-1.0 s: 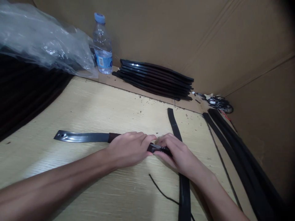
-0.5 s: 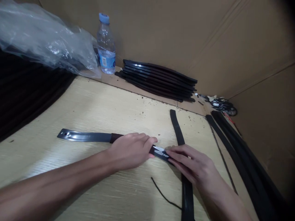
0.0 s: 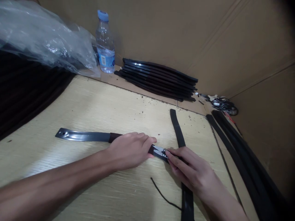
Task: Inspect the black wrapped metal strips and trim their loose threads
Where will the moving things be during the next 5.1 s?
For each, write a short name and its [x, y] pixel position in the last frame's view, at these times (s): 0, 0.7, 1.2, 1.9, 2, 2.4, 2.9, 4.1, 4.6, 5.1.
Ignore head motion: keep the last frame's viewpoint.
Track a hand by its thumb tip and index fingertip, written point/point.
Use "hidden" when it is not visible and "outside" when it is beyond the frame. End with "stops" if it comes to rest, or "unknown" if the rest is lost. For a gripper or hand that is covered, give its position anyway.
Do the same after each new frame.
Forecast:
right hand: [174, 163]/[165, 153] [175, 163]/[166, 153] [178, 164]/[167, 154] [175, 163]/[163, 151] [175, 162]/[163, 151] [174, 161]/[163, 150] [175, 162]/[164, 150] [174, 169]/[163, 159] [176, 167]/[166, 156] [179, 167]/[167, 153]

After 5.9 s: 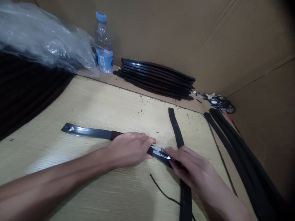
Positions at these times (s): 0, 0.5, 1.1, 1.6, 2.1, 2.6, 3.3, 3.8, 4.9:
black wrapped metal strip: [132, 140] [132, 140] [132, 141] [132, 141] [135, 142] [156, 134] [156, 136] [157, 136] [162, 140]
black-handled thread snips: [168, 156] [166, 155] [182, 144] [182, 139] stops
left hand: [151, 156]/[152, 142] [151, 156]/[153, 143] [152, 157]/[155, 147] [154, 159]/[150, 147] [147, 154]/[152, 143] [141, 135]/[143, 127] [142, 137]/[142, 130] [142, 137]/[143, 128] [143, 136]/[146, 125]
right hand: [176, 163]/[165, 152] [173, 160]/[162, 150] [186, 150]/[183, 142] [182, 146]/[185, 138] [164, 160]/[158, 148] [183, 151]/[179, 140] [176, 151]/[174, 143] [174, 153]/[174, 140] [184, 156]/[177, 148]

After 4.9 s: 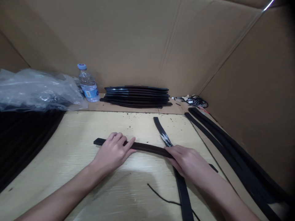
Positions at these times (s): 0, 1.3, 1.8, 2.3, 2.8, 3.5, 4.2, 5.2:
black wrapped metal strip: [149, 149] [146, 163] [148, 163] [146, 161] [146, 162] [146, 163] [148, 163] [147, 158]
left hand: [133, 150]/[134, 139] [144, 163]/[142, 165] [146, 166]/[144, 164] [146, 164]/[143, 158] [145, 167]/[146, 160] [146, 168]/[145, 160] [144, 166]/[143, 160] [141, 162]/[140, 155]
right hand: [170, 157]/[164, 152] [154, 167]/[156, 165] [154, 166]/[156, 166] [157, 164]/[152, 157] [158, 166]/[152, 159] [153, 168]/[150, 160] [153, 169]/[151, 161] [165, 161]/[161, 155]

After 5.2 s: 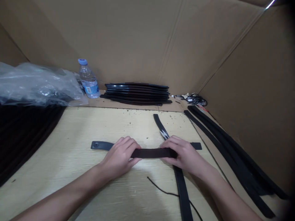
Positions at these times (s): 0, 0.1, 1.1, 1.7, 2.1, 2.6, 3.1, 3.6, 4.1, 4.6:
black wrapped metal strip: [147, 153] [147, 153] [157, 147] [162, 151] [165, 155] [163, 152] [163, 155] [161, 153] [164, 156] [164, 156]
left hand: [141, 156]/[140, 150] [141, 156]/[140, 150] [135, 149]/[134, 142] [139, 153]/[138, 146] [142, 156]/[140, 149] [143, 155]/[140, 148] [144, 158]/[138, 153] [141, 155]/[138, 150] [144, 159]/[140, 151] [144, 159]/[141, 151]
right hand: [164, 156]/[161, 150] [165, 156]/[161, 149] [169, 152]/[165, 145] [160, 156]/[157, 147] [152, 158]/[150, 150] [154, 155]/[150, 148] [159, 154]/[159, 155] [165, 154]/[165, 153] [161, 156]/[161, 155] [163, 155]/[161, 156]

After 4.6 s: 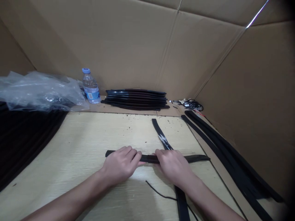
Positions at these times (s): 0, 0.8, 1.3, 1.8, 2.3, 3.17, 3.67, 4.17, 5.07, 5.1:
black wrapped metal strip: [161, 160] [161, 161] [161, 157] [153, 145] [153, 148] [144, 144] [32, 160] outside hidden hidden
thin black cord: [165, 198] [165, 198] [165, 198] [165, 198] [165, 198] [165, 198] [165, 198] [165, 198] [165, 198] [174, 213]
left hand: [142, 163]/[140, 155] [144, 164]/[141, 155] [144, 162]/[141, 153] [134, 147]/[132, 142] [136, 152]/[136, 143] [135, 151]/[132, 143] [18, 176]/[17, 170] outside [143, 207]/[151, 198] [146, 204]/[153, 197]
right hand: [161, 159]/[159, 160] [165, 157]/[161, 161] [163, 155]/[160, 157] [176, 144]/[172, 141] [173, 145]/[171, 144] [172, 143]/[171, 135] unknown

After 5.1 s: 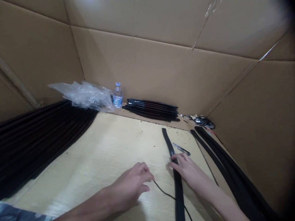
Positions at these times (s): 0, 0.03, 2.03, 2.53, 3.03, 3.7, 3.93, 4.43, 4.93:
flat black strip: hidden hidden hidden hidden hidden [141, 137] [154, 141] [182, 139] [178, 133]
thin black cord: [171, 196] [171, 196] hidden hidden hidden [140, 183] [143, 178] [136, 160] [145, 146]

